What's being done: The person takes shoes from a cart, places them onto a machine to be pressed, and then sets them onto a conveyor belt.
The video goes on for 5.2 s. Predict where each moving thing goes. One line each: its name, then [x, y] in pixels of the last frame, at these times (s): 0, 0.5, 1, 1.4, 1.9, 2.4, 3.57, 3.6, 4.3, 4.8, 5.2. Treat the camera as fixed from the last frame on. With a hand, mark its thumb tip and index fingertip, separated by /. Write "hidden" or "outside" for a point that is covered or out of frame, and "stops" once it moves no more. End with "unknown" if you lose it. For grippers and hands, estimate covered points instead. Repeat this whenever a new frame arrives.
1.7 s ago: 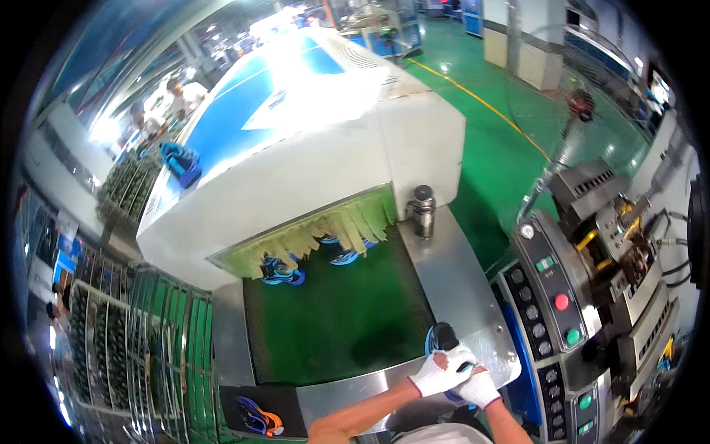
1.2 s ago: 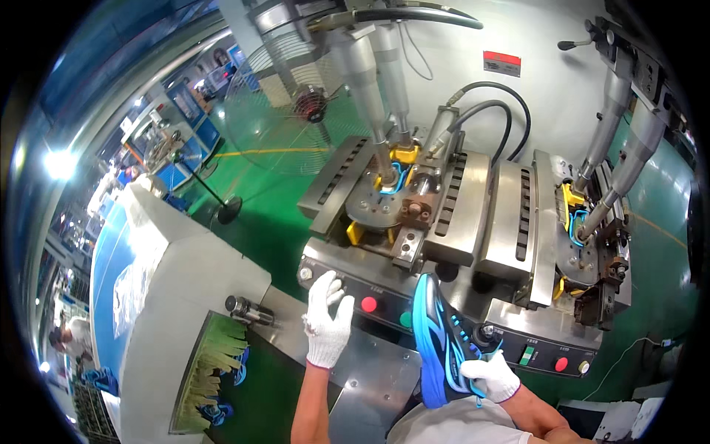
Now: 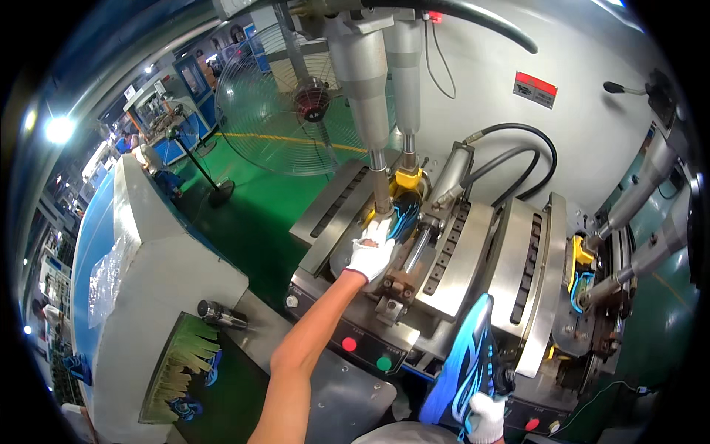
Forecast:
black and blue sneaker: [468, 366] [470, 361] [356, 228] [399, 219] [389, 228] [378, 230] stops
black and blue sneaker: [401, 216] [393, 208] [263, 340] [290, 425] [296, 430] [272, 442] hidden hidden hidden hidden hidden
black and blue sneaker: [581, 290] [581, 290] [581, 290] [581, 290] [581, 290] [581, 290] [581, 290] [581, 290] [581, 290] [558, 303] [419, 423]
black and blue sneaker: [186, 408] [186, 408] [186, 408] [186, 408] [186, 408] [186, 408] [279, 430] [287, 427] outside [561, 425] [569, 292]
left hand: [392, 243]/[386, 220] [400, 216]/[396, 196] [291, 362]/[275, 341] [302, 439]/[285, 428] outside/[298, 442] [327, 434]/[310, 424] outside/[285, 438] outside/[300, 442] [552, 318]/[543, 292] [547, 301]/[535, 290] [381, 433]/[378, 411]
right hand: [474, 396]/[482, 357] [477, 392]/[488, 365] [368, 219]/[372, 216] [399, 209]/[402, 212] [380, 216]/[389, 217] [363, 324]/[377, 286] outside/[318, 433] outside/[322, 433] outside outside/[544, 439] [561, 284]/[564, 283]

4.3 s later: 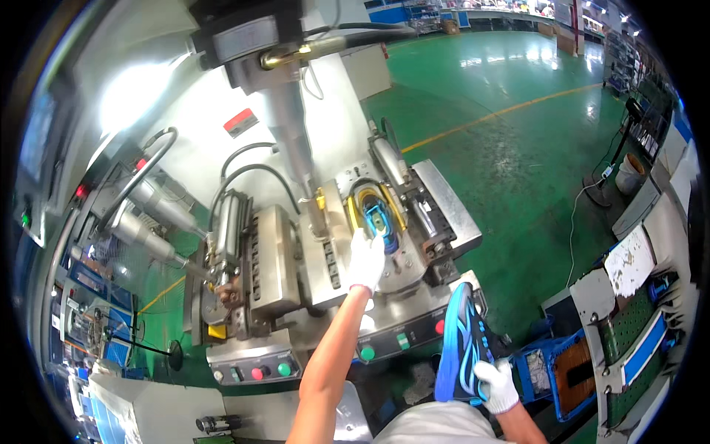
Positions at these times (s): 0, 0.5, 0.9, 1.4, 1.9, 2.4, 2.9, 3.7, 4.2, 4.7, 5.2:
black and blue sneaker: hidden hidden hidden outside outside [342, 441] [588, 378] [648, 320] hidden hidden hidden
black and blue sneaker: [378, 222] [376, 225] [355, 390] [348, 443] [348, 435] [368, 434] [616, 406] [657, 381] hidden hidden hidden
black and blue sneaker: [464, 346] [470, 300] [391, 205] [358, 243] [375, 205] stops
left hand: [378, 238]/[361, 229] [366, 231]/[358, 232] [340, 414]/[328, 400] outside outside outside [556, 395]/[563, 369] [473, 395]/[468, 378] outside outside outside
right hand: [477, 364]/[476, 345] [484, 330]/[484, 321] [393, 204]/[398, 201] [370, 252]/[370, 223] [363, 442]/[359, 424] outside/[388, 437] [604, 418]/[614, 412] [541, 384]/[555, 363] [425, 410]/[433, 391] [460, 389]/[458, 371] outside/[326, 443]

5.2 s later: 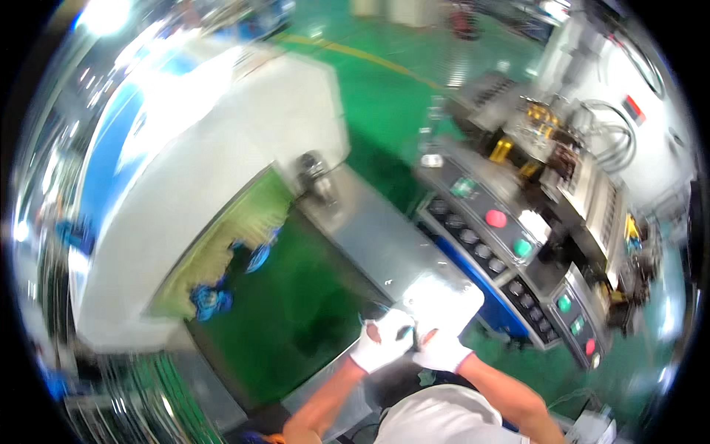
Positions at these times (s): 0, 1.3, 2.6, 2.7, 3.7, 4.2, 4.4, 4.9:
black and blue sneaker: [529, 125] [529, 125] [533, 131] [530, 134] [390, 320] [402, 334] stops
black and blue sneaker: [394, 327] [590, 275] [589, 236] [586, 211] [519, 146] [536, 130] stops
black and blue sneaker: [211, 300] [211, 300] [211, 300] [211, 300] [211, 300] [211, 300] [219, 309] [334, 317]
left hand: [409, 333]/[408, 326] [517, 178]/[509, 150] [531, 135]/[523, 106] [525, 142]/[516, 110] [406, 335]/[384, 326] [240, 321]/[217, 325] [212, 301]/[201, 298] [353, 319]/[347, 316]
right hand: [413, 358]/[418, 326] [573, 303]/[568, 283] [588, 263]/[585, 250] [583, 232]/[580, 221] [508, 132]/[508, 128] [507, 262]/[515, 220] [509, 304]/[516, 268] [403, 367]/[412, 332]

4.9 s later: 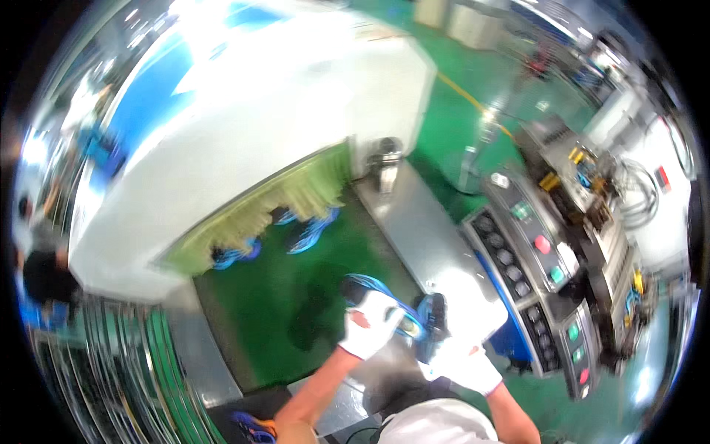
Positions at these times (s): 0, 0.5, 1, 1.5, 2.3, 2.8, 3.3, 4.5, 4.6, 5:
black and blue sneaker: [433, 322] [433, 322] [433, 322] [433, 322] [433, 322] [427, 308] [534, 433] hidden hidden hidden
black and blue sneaker: [636, 289] [636, 289] [604, 281] [568, 321] [462, 338] [460, 323] outside hidden hidden hidden
black and blue sneaker: [383, 305] [588, 387] [579, 402] [622, 292] [632, 287] stops
black and blue sneaker: [313, 231] [313, 231] [313, 231] [313, 231] [313, 231] [313, 231] [313, 231] [313, 231] [313, 239] [314, 250]
left hand: [399, 311]/[393, 307] [612, 328]/[623, 308] [604, 283]/[606, 263] [557, 323]/[556, 304] [449, 359]/[441, 341] [419, 337]/[404, 316] [513, 435]/[525, 416] [319, 267]/[300, 258] [309, 238]/[286, 231] [303, 248]/[299, 243]
right hand: [436, 365]/[448, 333] [576, 401]/[574, 388] [560, 422]/[554, 424] [619, 288]/[617, 290] [544, 325]/[558, 305] [450, 332]/[467, 322] outside [486, 429]/[489, 431] [492, 435]/[494, 438] [484, 348]/[492, 334]

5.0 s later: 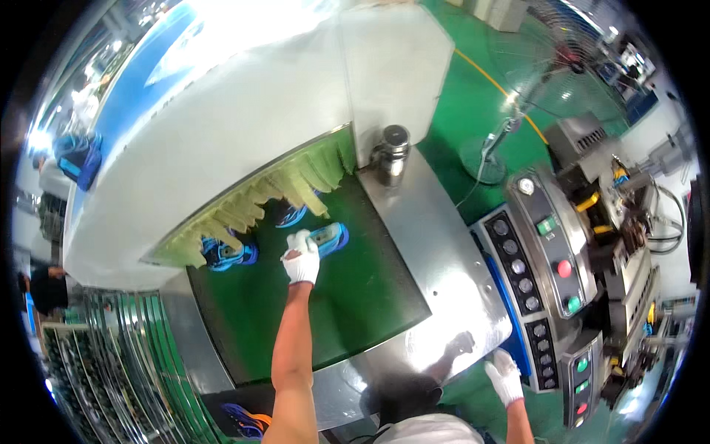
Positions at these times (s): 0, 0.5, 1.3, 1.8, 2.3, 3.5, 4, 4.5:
black and blue sneaker: [627, 194] [627, 194] [627, 194] [627, 194] [627, 194] [612, 191] [497, 280] [432, 332]
black and blue sneaker: [322, 241] [527, 373] [623, 357] [607, 361] [619, 360] [618, 329] [610, 210] [596, 198]
left hand: [310, 239]/[307, 233] [516, 361]/[528, 347] [596, 214]/[596, 185] [571, 249]/[570, 219] [582, 237]/[583, 210] [605, 193]/[601, 165] [466, 307]/[450, 284] [437, 355]/[418, 345]
right hand: [486, 368]/[497, 353] [489, 374]/[492, 358] [597, 379]/[598, 356] [584, 381]/[583, 369] [590, 384]/[588, 365] [599, 358]/[600, 345] [593, 192]/[594, 190] [581, 178]/[577, 179]

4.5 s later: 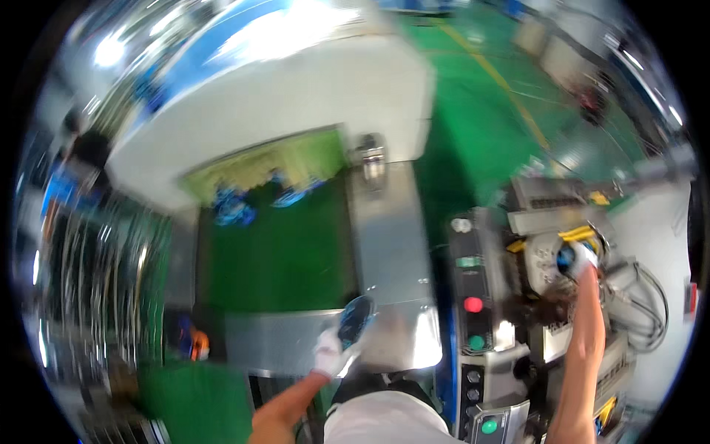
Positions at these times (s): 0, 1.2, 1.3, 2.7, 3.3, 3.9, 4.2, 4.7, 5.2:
black and blue sneaker: [354, 322] [349, 327] [349, 327] [349, 327] [349, 327] [349, 327] [349, 327] [358, 315] outside
black and blue sneaker: hidden hidden hidden [569, 407] [433, 400] [375, 343] [371, 356] [380, 351] outside
black and blue sneaker: [575, 259] hidden hidden hidden hidden [604, 248] hidden hidden hidden
black and blue sneaker: [233, 209] [234, 220] [232, 223] outside [569, 402] [575, 413] [580, 422] stops
left hand: [354, 347]/[342, 331] [229, 215]/[227, 209] [229, 218]/[228, 212] [566, 400]/[582, 377] [405, 389]/[416, 363] [363, 361]/[358, 338] [353, 366]/[350, 341] [347, 332]/[344, 314] outside
right hand: [568, 235]/[565, 236] [413, 374]/[437, 359] [406, 374]/[430, 359] outside [581, 393]/[580, 394] [564, 409]/[585, 414] [468, 403]/[501, 395] [375, 354]/[383, 358] outside

